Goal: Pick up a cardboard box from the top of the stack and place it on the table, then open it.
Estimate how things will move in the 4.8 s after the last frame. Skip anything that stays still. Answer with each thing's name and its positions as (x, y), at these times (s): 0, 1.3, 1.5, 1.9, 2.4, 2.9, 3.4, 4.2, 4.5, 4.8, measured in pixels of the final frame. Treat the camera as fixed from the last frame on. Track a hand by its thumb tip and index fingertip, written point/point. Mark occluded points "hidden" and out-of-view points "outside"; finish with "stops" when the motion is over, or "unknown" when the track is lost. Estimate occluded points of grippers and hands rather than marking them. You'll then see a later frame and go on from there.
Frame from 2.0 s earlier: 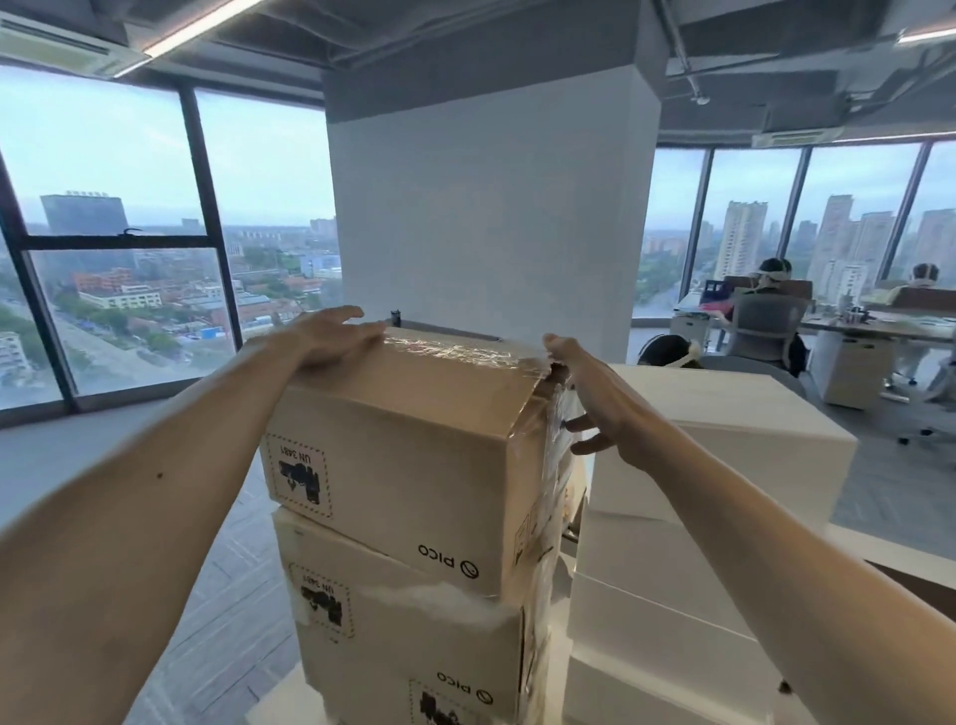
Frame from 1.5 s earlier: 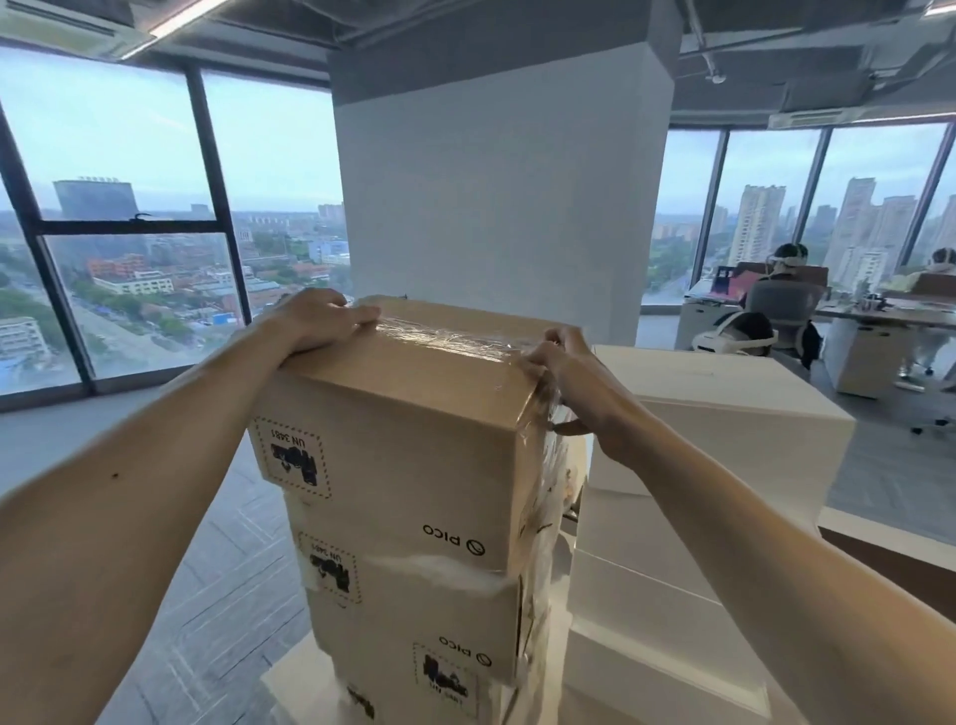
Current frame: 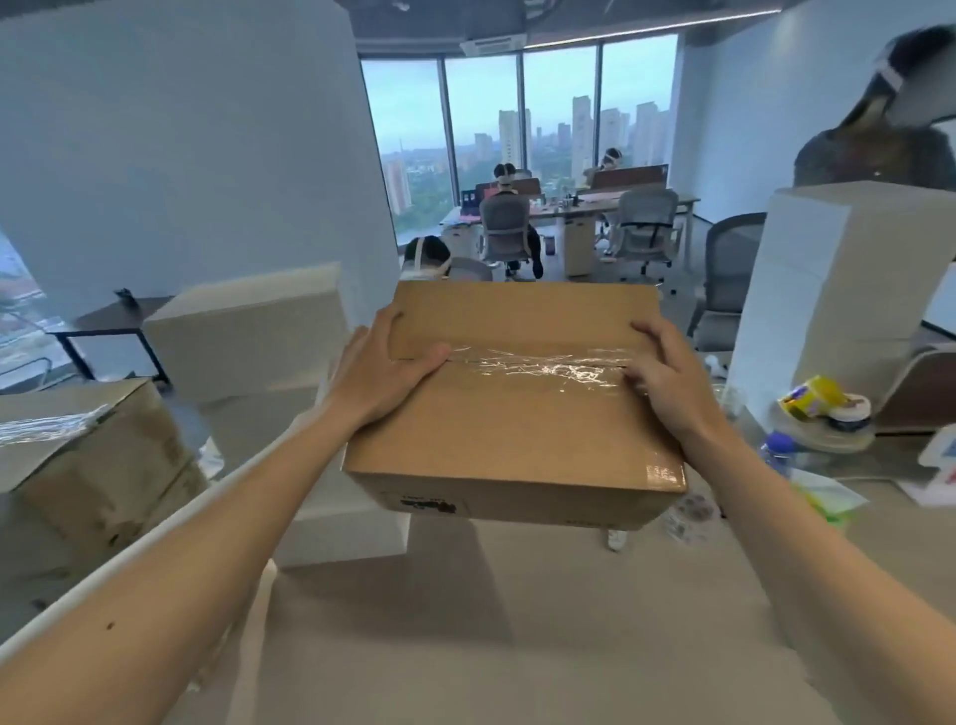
brown cardboard box: (520, 401) (560, 620) (558, 621) (557, 618) (556, 641) (548, 622) (557, 643) (561, 620) (559, 626) (559, 632)
left hand: (447, 340)/(402, 300) (504, 562)/(501, 542) (523, 572)/(531, 539) (522, 576)/(531, 537) (519, 584)/(538, 528) (520, 467)/(512, 464) (542, 537)/(518, 503) (462, 520)/(491, 487) (431, 549)/(435, 535) (465, 604)/(450, 547)
right hand: (629, 362)/(627, 321) (625, 591)/(620, 553) (574, 599)/(576, 585) (564, 600)/(572, 589) (598, 677)/(611, 625) (563, 668)/(612, 605) (574, 661)/(614, 598) (716, 609)/(685, 520) (670, 611)/(678, 565) (663, 620)/(669, 570)

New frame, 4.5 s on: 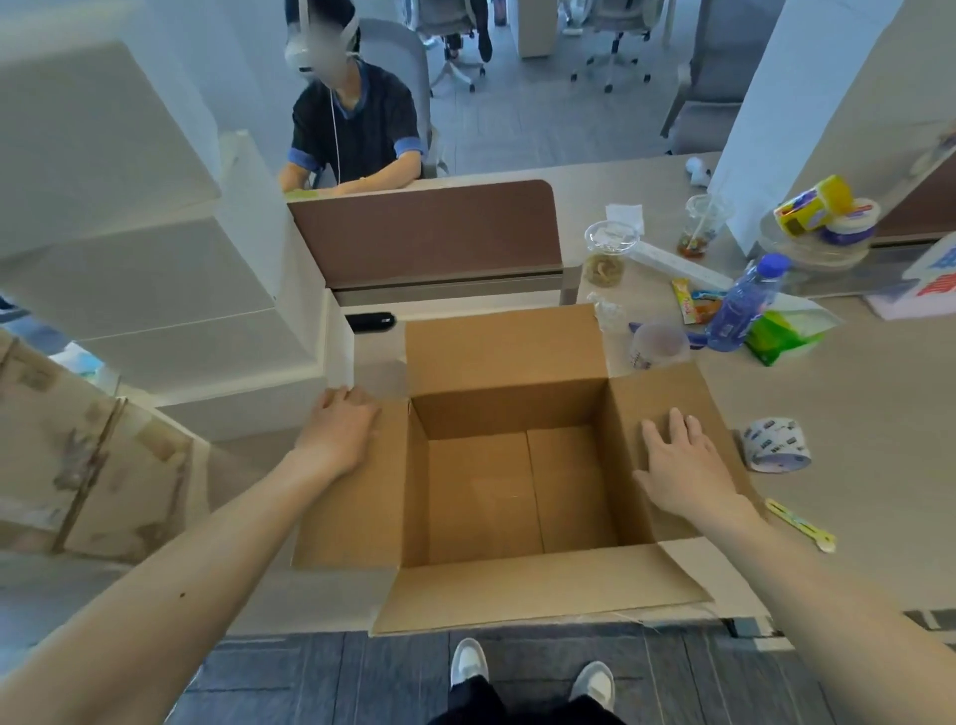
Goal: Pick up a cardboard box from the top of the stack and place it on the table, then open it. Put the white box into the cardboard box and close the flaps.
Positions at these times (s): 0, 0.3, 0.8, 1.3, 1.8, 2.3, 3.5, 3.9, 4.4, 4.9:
white box: (97, 120) (97, 120) (97, 120) (97, 120) (42, 134) (86, 140) (318, 103) (493, 316) (520, 421) (515, 459)
left hand: (372, 421)/(376, 403) (418, 470)/(396, 413) (402, 443)/(379, 407) (55, 189)/(41, 184) outside outside (142, 48)/outside (405, 309)/(355, 238) (461, 428)/(416, 365) (466, 470)/(426, 417)
right hand: (639, 461)/(649, 413) (629, 468)/(638, 417) (603, 426)/(608, 385) (314, 209)/(325, 171) (69, 46)/(144, 34) (67, 32)/(113, 30) (377, 46)/outside (600, 315)/(641, 238) (603, 433)/(634, 368) (578, 471)/(605, 414)

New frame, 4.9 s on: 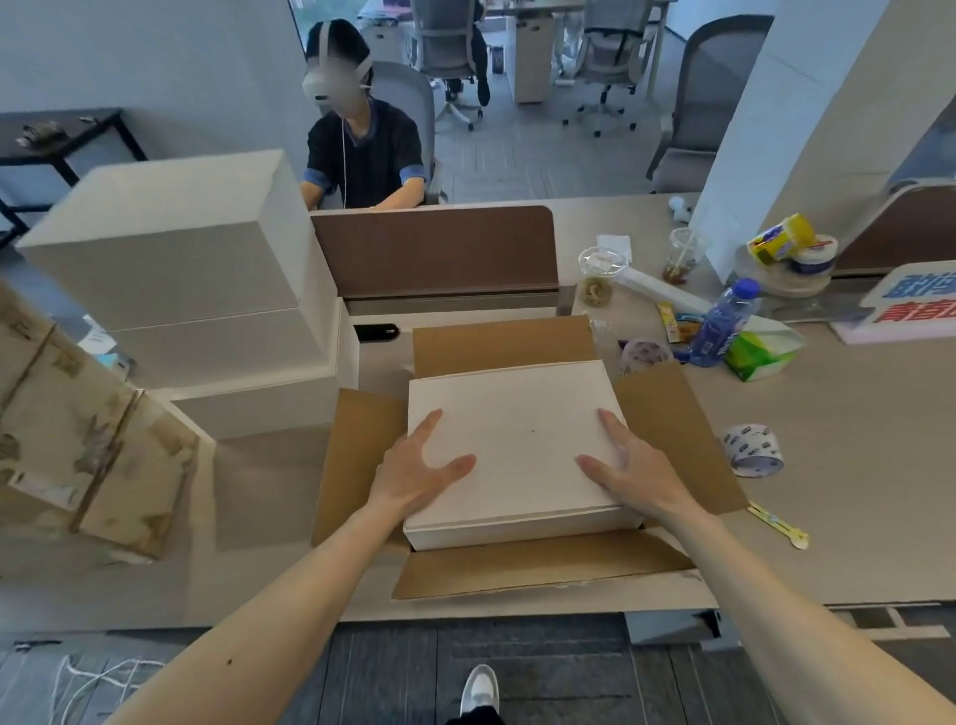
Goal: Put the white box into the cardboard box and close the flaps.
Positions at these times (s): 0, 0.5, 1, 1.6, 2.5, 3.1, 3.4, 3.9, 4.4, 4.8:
brown cardboard box: (520, 475) (520, 475) (520, 466) (524, 468) (514, 449) (511, 449) (510, 474) (534, 474) (583, 472) (583, 476)
tape roll with black-on-white print: (751, 450) (751, 450) (751, 450) (751, 450) (751, 450) (751, 450) (751, 450) (751, 450) (751, 450) (732, 444)
left hand: (476, 453)/(438, 408) (463, 476)/(433, 430) (399, 445)/(345, 397) (458, 425)/(444, 413) (440, 364)/(436, 363) (424, 336)/(423, 351) (414, 355)/(427, 395) (485, 452)/(461, 430) (625, 453)/(607, 449) (638, 443)/(610, 453)
right hand: (577, 455)/(600, 408) (585, 480)/(595, 437) (664, 438)/(692, 393) (613, 439)/(603, 425) (599, 509)/(596, 484) (585, 477)/(602, 476) (582, 473)/(626, 439) (609, 482)/(643, 450) (664, 492)/(681, 461) (718, 435)/(719, 428)

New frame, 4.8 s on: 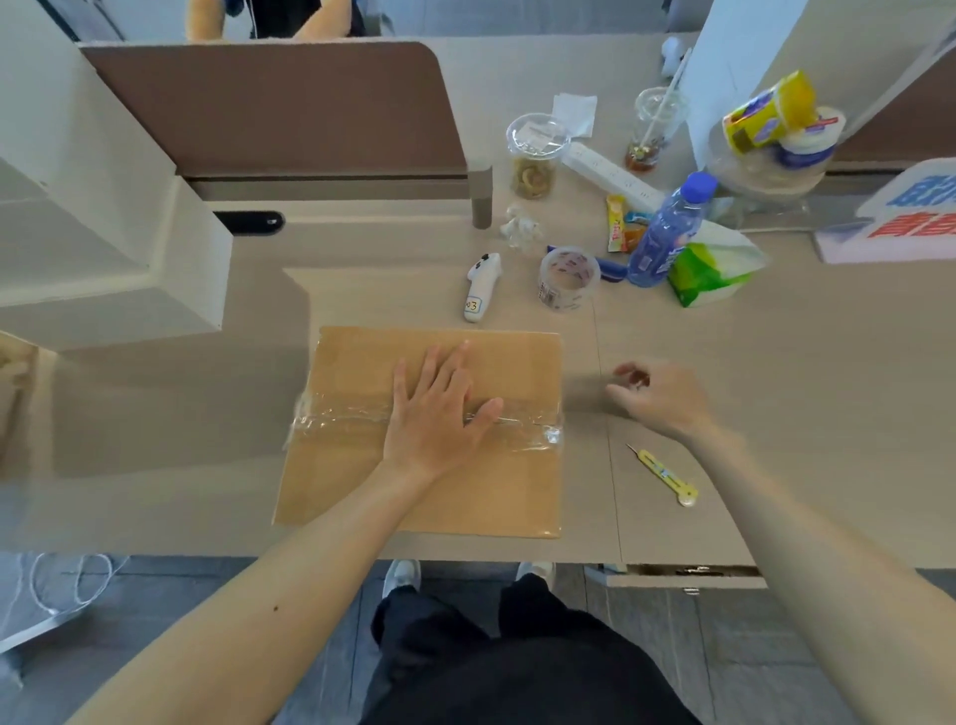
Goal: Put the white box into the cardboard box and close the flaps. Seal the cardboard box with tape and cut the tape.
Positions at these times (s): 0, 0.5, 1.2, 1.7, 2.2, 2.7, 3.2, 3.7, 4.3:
tape roll with black-on-white print: (639, 389) (650, 402) (649, 424) (632, 383) (487, 409) (426, 403) (400, 412) (385, 408) (371, 411)
left hand: (496, 398)/(466, 405) (494, 401)/(462, 408) (496, 401)/(461, 409) (494, 407)/(466, 402) (414, 369)/(430, 378) (349, 380)/(351, 395) (286, 385)/(286, 402) (283, 399)/(282, 414) (313, 412)/(301, 429)
right hand: (607, 387)/(614, 377) (624, 390)/(642, 378) (625, 408)/(635, 412) (605, 367)/(593, 350) (434, 402)/(412, 375) (362, 392)/(378, 353) (313, 394)/(361, 404) (287, 396)/(330, 400) (282, 393)/(328, 396)

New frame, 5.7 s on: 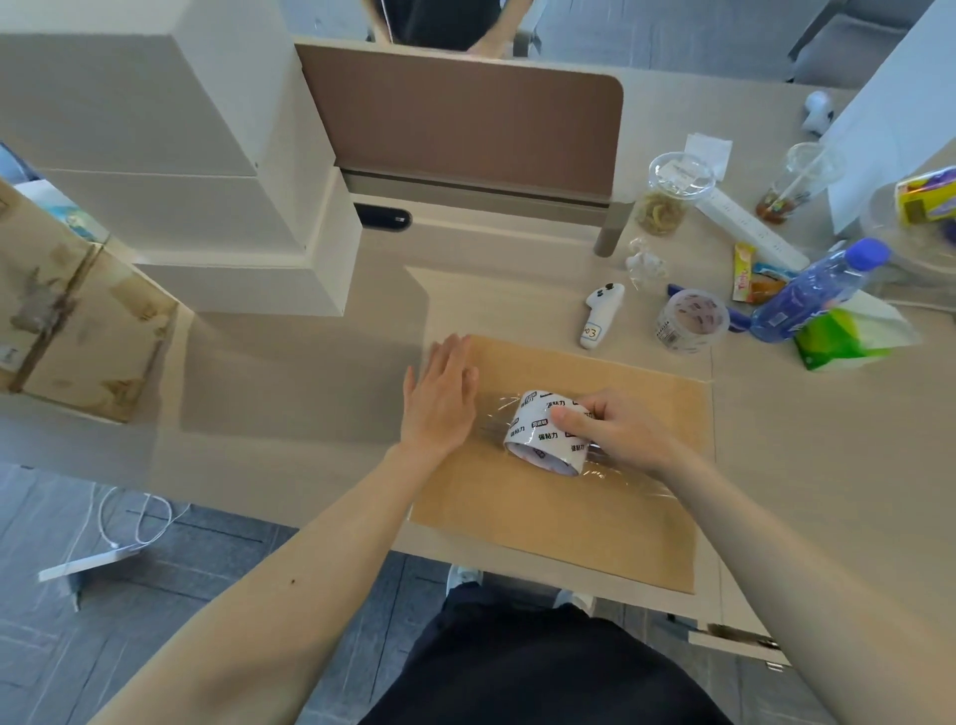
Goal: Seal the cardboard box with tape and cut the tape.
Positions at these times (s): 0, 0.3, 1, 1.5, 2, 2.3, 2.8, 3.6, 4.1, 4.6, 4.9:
brown cardboard box: (565, 460) (565, 460) (565, 460) (565, 460) (568, 457) (564, 456) (569, 457) (574, 457) (582, 458) (590, 464) (590, 464)
tape roll with black-on-white print: (548, 432) (547, 429) (589, 445) (631, 451) (639, 455) (656, 457) (680, 465) (710, 471) (772, 496) (770, 503) (769, 510)
left hand: (466, 369)/(467, 342) (486, 370)/(485, 339) (511, 374)/(497, 337) (516, 380)/(500, 340) (548, 386)/(521, 346) (546, 386)/(521, 345) (577, 391)/(555, 350) (621, 407)/(609, 366) (638, 414)/(610, 367) (660, 437)/(615, 368) (658, 439)/(616, 368)
right hand: (545, 409)/(556, 443) (541, 405)/(558, 442) (577, 418)/(595, 455) (601, 422)/(646, 454) (620, 425)/(655, 467) (636, 431)/(663, 466) (653, 439)/(686, 470) (693, 456)/(708, 480) (728, 467)/(791, 495) (718, 474)/(782, 496) (707, 479)/(773, 497)

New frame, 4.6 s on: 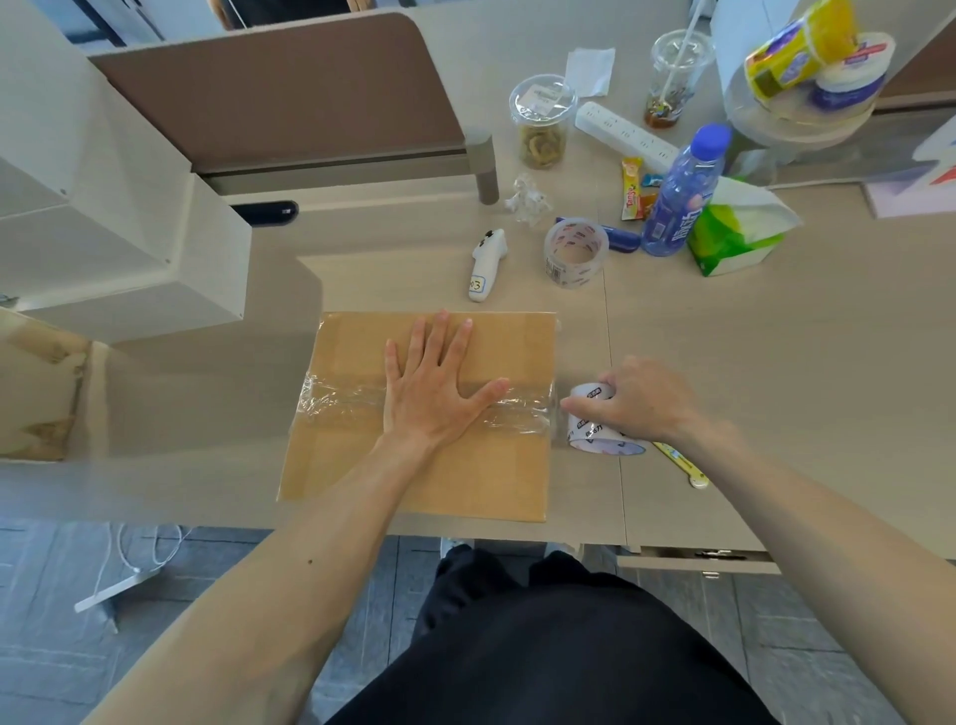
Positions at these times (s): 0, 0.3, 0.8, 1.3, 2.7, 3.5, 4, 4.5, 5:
tape roll with black-on-white print: (603, 420) (611, 427) (578, 418) (581, 416) (576, 418) (610, 421) (618, 418) (616, 421) (632, 409)
yellow utility knife: (683, 463) (683, 463) (683, 463) (683, 463) (611, 457) (575, 430) (568, 412) (565, 427) (597, 480)
left hand: (502, 377)/(463, 318) (503, 380)/(463, 318) (494, 379)/(450, 322) (554, 360)/(542, 330) (588, 412)/(573, 401) (587, 414)/(587, 397) (591, 416)/(590, 401) (589, 420)/(591, 406) (605, 404)/(608, 391)
right hand: (563, 402)/(624, 411) (559, 409)/(624, 413) (544, 403)/(592, 415) (656, 392)/(670, 394) (602, 458)/(589, 475) (573, 435)/(571, 460) (573, 417)/(573, 433) (560, 423)/(569, 453) (595, 485)/(593, 503)

